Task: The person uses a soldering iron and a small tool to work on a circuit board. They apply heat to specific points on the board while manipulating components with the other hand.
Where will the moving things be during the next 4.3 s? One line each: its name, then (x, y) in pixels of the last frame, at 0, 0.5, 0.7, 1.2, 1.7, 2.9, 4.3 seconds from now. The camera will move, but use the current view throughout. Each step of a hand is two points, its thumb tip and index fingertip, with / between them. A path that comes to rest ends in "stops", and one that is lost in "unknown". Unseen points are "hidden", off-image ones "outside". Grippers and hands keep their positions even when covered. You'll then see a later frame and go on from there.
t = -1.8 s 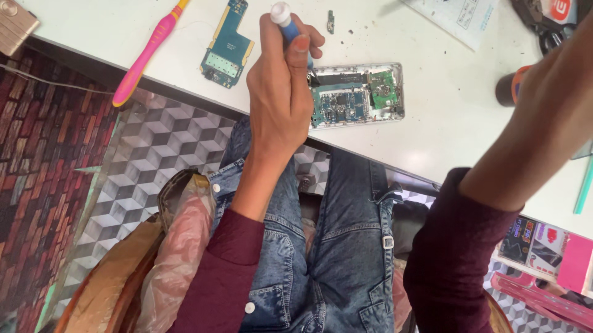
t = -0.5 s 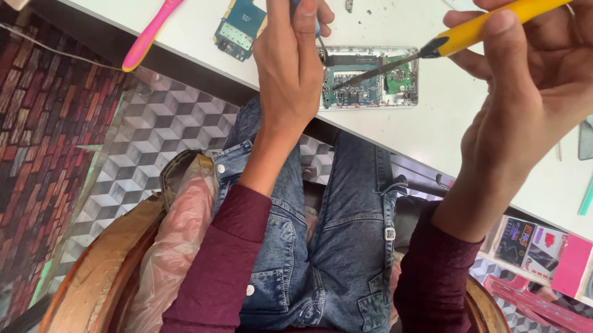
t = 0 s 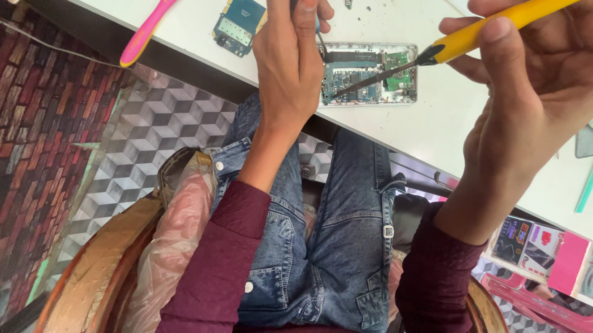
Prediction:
yellow soldering iron: (463, 41) (461, 41) (459, 43) (480, 69) (489, 69) (486, 69) (499, 68)
small blue screwdriver with white cap: (311, 17) (314, 19) (313, 19) (315, 18) (317, 17) (314, 17) (303, 6)
left hand: (308, 4)/(317, 2) (306, 3)/(318, 8) (304, 2)/(317, 9) (309, 1)/(315, 4) (308, 1)/outside outside (305, 10)/(310, 13)
right hand: (499, 29)/(519, 4) (495, 24)/outside (488, 31)/(510, 6) (486, 71)/(519, 57) (482, 78)/(515, 61) (469, 64)/(512, 46) (481, 65)/(524, 47)

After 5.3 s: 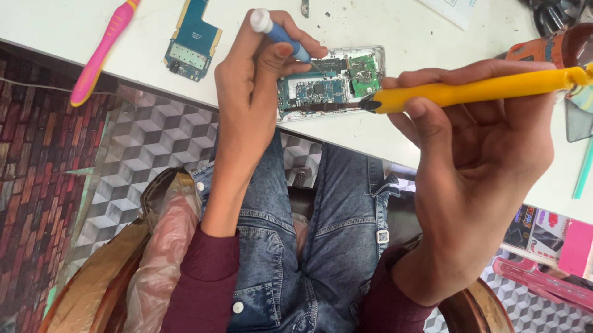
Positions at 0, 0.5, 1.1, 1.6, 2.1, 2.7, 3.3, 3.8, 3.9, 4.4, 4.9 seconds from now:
yellow soldering iron: (432, 96) (433, 99) (429, 112) (424, 116) (428, 114) (429, 113) (452, 111) (477, 94) (475, 93) (472, 101) (475, 101)
left hand: (277, 34)/(302, 38) (292, 38)/(311, 47) (289, 42)/(306, 39) (289, 40)/(302, 40) (293, 40)/(303, 28) (295, 41)/(304, 30) (294, 30)/(303, 32) (289, 29)/(305, 37) (290, 30)/(304, 37) (288, 36)/(302, 40) (291, 36)/(302, 41)
right hand: (420, 90)/(458, 76) (417, 92)/(456, 78) (397, 110)/(438, 93) (397, 115)/(438, 96) (402, 111)/(443, 96) (401, 110)/(440, 97) (410, 111)/(461, 83) (430, 105)/(481, 70) (430, 105)/(480, 69) (429, 107)/(481, 75) (434, 112)/(477, 83)

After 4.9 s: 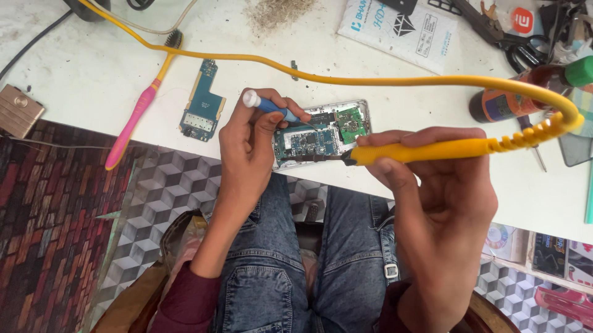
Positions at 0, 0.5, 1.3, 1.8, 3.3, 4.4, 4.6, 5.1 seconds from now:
yellow soldering iron: (415, 152) (416, 152) hidden hidden (428, 116) (427, 169) (433, 149) (437, 141)
small blue screwdriver with white cap: (274, 109) (273, 109) (276, 110) (266, 106) (261, 112) (267, 110) (273, 105) (264, 112)
left hand: (275, 104)/(285, 106) (274, 104)/(284, 106) (270, 104)/(286, 106) (262, 101)/(279, 104) (259, 108)/(274, 110) (269, 104)/(277, 108) (274, 104)/(280, 107) (271, 108)/(270, 111)
right hand: (386, 162)/(413, 139) (393, 156)/(420, 133) outside outside (420, 111)/(437, 107) (398, 168)/(419, 149) (404, 153)/(430, 137) (418, 141)/(444, 129)

